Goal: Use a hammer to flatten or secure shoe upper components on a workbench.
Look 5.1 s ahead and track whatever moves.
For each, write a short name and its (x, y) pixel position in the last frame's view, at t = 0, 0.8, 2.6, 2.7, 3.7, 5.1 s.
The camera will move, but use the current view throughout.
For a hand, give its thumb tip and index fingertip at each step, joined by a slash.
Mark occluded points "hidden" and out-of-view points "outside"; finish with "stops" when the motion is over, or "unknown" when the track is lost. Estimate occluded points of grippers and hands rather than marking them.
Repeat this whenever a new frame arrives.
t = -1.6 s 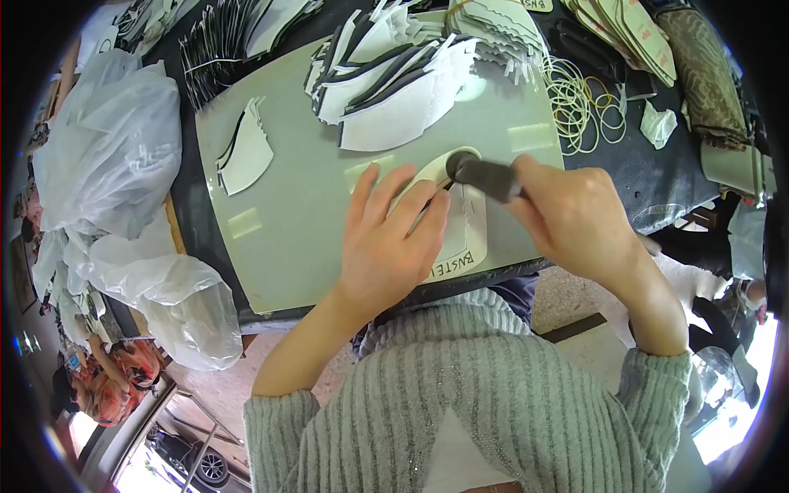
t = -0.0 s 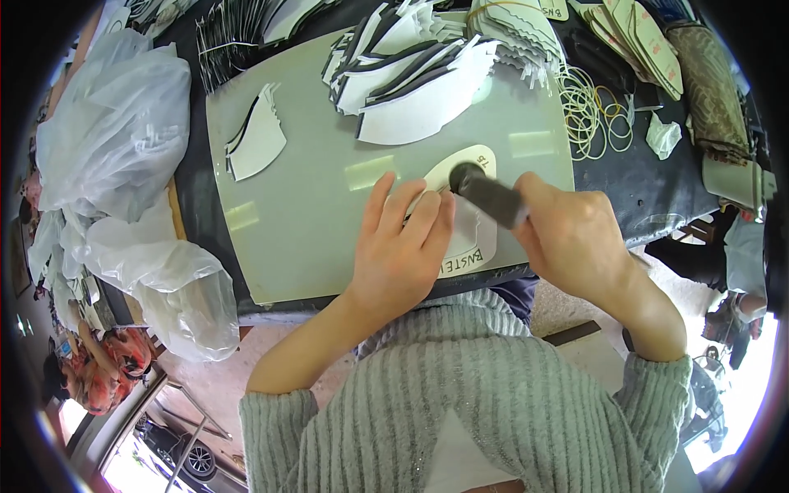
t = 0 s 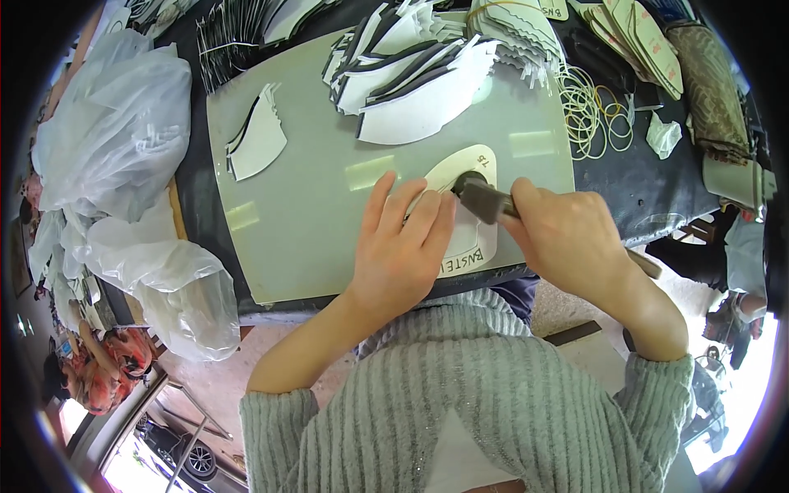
hammer with wooden handle: (496, 203) (494, 201) (479, 203) (488, 196) (466, 223) (552, 156)
white shoe upper piece with black edge: (461, 227) (460, 226) (450, 229) (450, 229) (446, 240) (448, 233)
left hand: (436, 231)/(443, 202) (429, 232)/(435, 207) (415, 240)/(419, 227) (415, 239)/(419, 226) (409, 249)/(408, 235) (410, 253)/(416, 234)
right hand: (499, 214)/(533, 207) (500, 220)/(524, 211) (479, 223)/(510, 209) (478, 219)/(508, 205) (475, 233)/(503, 215) (527, 175)/(542, 170)

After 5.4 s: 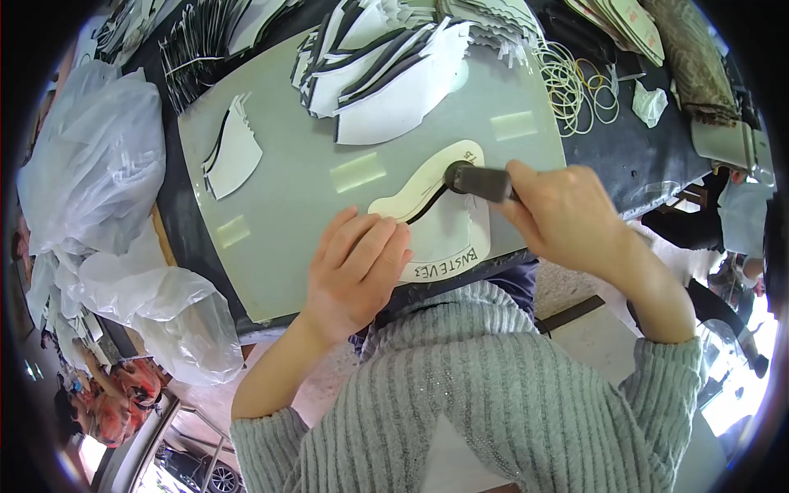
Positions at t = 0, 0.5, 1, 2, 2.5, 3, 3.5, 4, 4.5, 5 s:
hammer with wooden handle: (496, 185) (512, 146) (530, 159) (492, 187) (487, 164) (546, 166) (568, 161) (497, 142) (489, 130) (492, 131)
white shoe upper piece with black edge: (439, 226) (434, 226) (434, 226) (448, 225) (437, 225) (439, 224) (445, 241) (443, 222) (440, 206) (398, 245)
left hand: (400, 250)/(406, 231) (386, 223)/(380, 208) (423, 200)/(423, 187) (431, 194)/(421, 184) (405, 190)/(402, 175) (403, 241)/(402, 226) (417, 255)/(410, 244) (463, 231)/(434, 228) (465, 213)/(417, 218) (424, 204)/(416, 216)
right hand: (497, 203)/(526, 193) (502, 177)/(527, 180) (522, 182)/(538, 183) (499, 202)/(530, 194) (491, 191)/(523, 183) (531, 187)/(532, 176) (561, 163)/(552, 188) (492, 142)/(481, 173) (486, 130)/(478, 159) (486, 126)/(476, 153)

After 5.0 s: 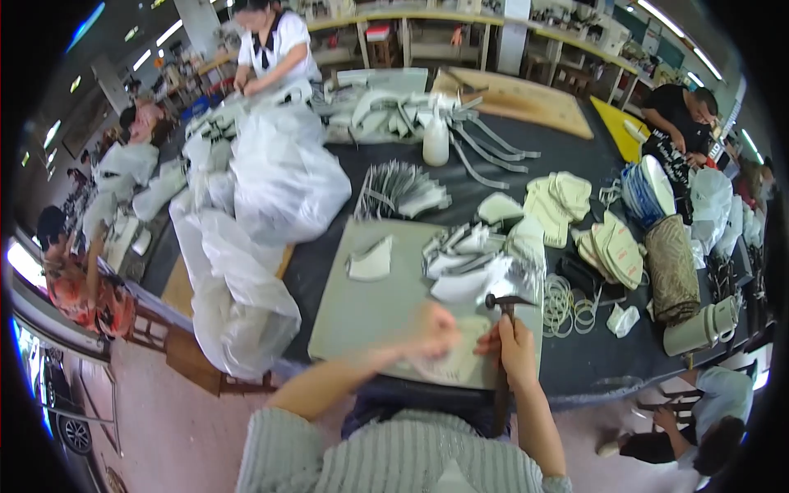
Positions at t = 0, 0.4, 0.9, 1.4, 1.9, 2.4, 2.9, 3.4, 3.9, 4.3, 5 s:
hammer with wooden handle: (507, 320) (508, 316) (511, 314) (511, 311) (511, 308) (517, 312) (514, 322) (510, 308) (509, 307) (513, 310) (493, 331)
white shoe upper piece with black edge: (434, 351) (380, 256) (371, 258) stops
white shoe upper piece with black edge: (461, 286) (461, 286) (461, 286) (476, 278) (476, 284) (440, 273) (453, 345) stops
left hand: (457, 336)/(449, 345) (379, 251)/(362, 256) (457, 293)/(456, 281) (463, 293)/(461, 271) (461, 286)/(472, 277) (438, 256)/(442, 258) (454, 326)/(450, 310) (457, 338)/(452, 315) (456, 342)/(453, 317) (454, 343)/(450, 318) (439, 339)/(436, 316)
right hand: (505, 316)/(494, 332) (505, 314)/(493, 327) (511, 310)/(496, 321) (509, 305)/(495, 316) (510, 300)/(497, 312) (517, 302)/(504, 314) (511, 310)/(500, 327) (505, 300)/(494, 319) (504, 302)/(493, 320) (510, 307)/(496, 324) (489, 332)/(480, 341)

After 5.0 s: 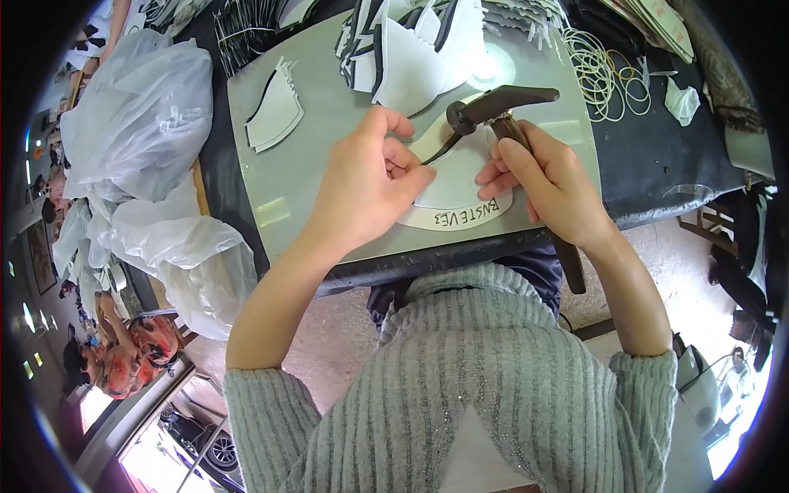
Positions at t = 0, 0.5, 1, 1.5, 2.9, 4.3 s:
hammer with wooden handle: (509, 133) (504, 135) (574, 135) (520, 161) (513, 159) (505, 179)
cream cardboard template with lettering: (454, 173) (456, 175) (444, 190) (464, 191) stops
white shoe upper piece with black edge: (454, 176) (454, 180) (453, 186) (470, 198) (464, 201) (467, 208)
left hand: (427, 173)/(406, 137) (418, 198)/(405, 179) (474, 261)/(471, 218) (453, 185)/(456, 159) (441, 194)/(440, 172) (444, 216)/(448, 191)
right hand: (504, 139)/(494, 154) (498, 144)/(496, 162) (568, 155)/(575, 148) (524, 186)/(550, 176) (520, 181)/(545, 171) (511, 197)/(529, 183)

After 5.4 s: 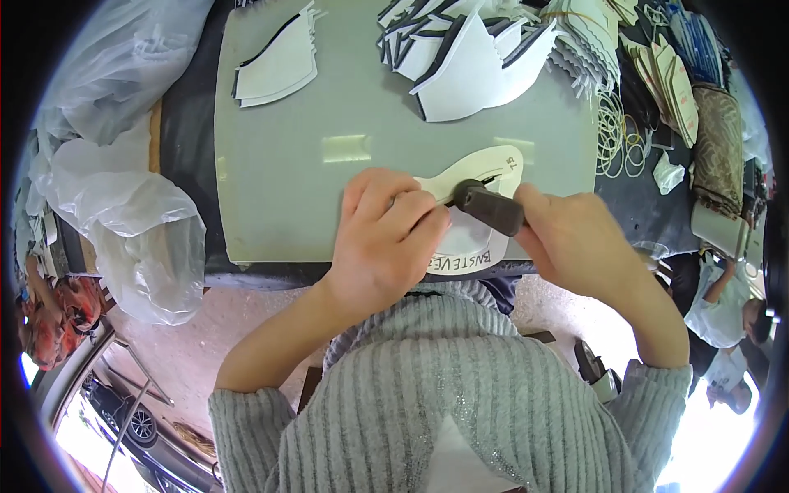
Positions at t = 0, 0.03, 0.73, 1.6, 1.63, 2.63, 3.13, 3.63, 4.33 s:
hammer with wooden handle: (503, 214) (503, 214) (491, 225) (465, 227) (459, 222) (533, 230) (492, 206) (567, 150) (547, 133)
cream cardboard template with lettering: (466, 216) (466, 214) (462, 218) (452, 213) (453, 213) (453, 214) (449, 216) (467, 204) (467, 204)
white shoe upper piece with black edge: (465, 232) (465, 230) (455, 241) (447, 240) (452, 238) (438, 229) (432, 232) (458, 204) (285, 59)
left hand: (433, 223)/(442, 213) (432, 224)/(440, 214) (420, 238)/(421, 223) (424, 230)/(388, 209) (425, 230)/(390, 208) (392, 210)/(403, 172) (391, 208)/(404, 167) (484, 221)/(444, 219) (236, 38)/(226, 60)
right hand: (512, 224)/(540, 211) (511, 224)/(538, 211) (497, 236)/(525, 218) (475, 241)/(501, 222) (475, 240)/(501, 221) (531, 242)/(555, 238) (508, 217)/(532, 211) (563, 146)/(534, 168) (547, 130)/(522, 149)

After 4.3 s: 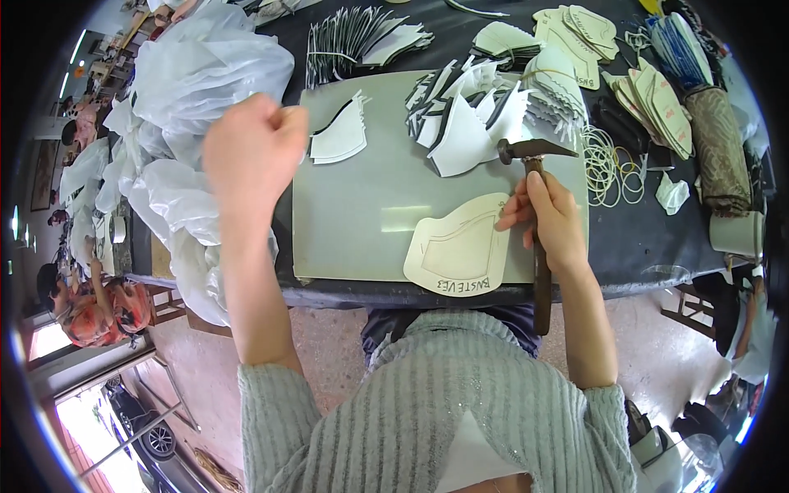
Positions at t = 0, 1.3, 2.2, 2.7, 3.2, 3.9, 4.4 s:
hammer with wooden handle: (535, 176) (535, 194) (534, 193) (533, 194) (513, 207) stops
white shoe upper piece with black edge: (461, 139) (473, 235) (474, 232) (472, 232) (475, 234) (471, 236) (464, 240)
left hand: (305, 120)/(299, 134) (467, 234)/(465, 187) (465, 241)/(471, 197) (465, 237)/(468, 195) (462, 239)/(464, 197) (452, 235)/(446, 196) (435, 243)/(425, 207)
right hand: (533, 173)/(518, 194) (533, 187)/(516, 209) (530, 190)/(514, 212) (529, 191)/(514, 211) (512, 210)/(497, 223) (511, 208)/(497, 221) (504, 210)/(494, 217)

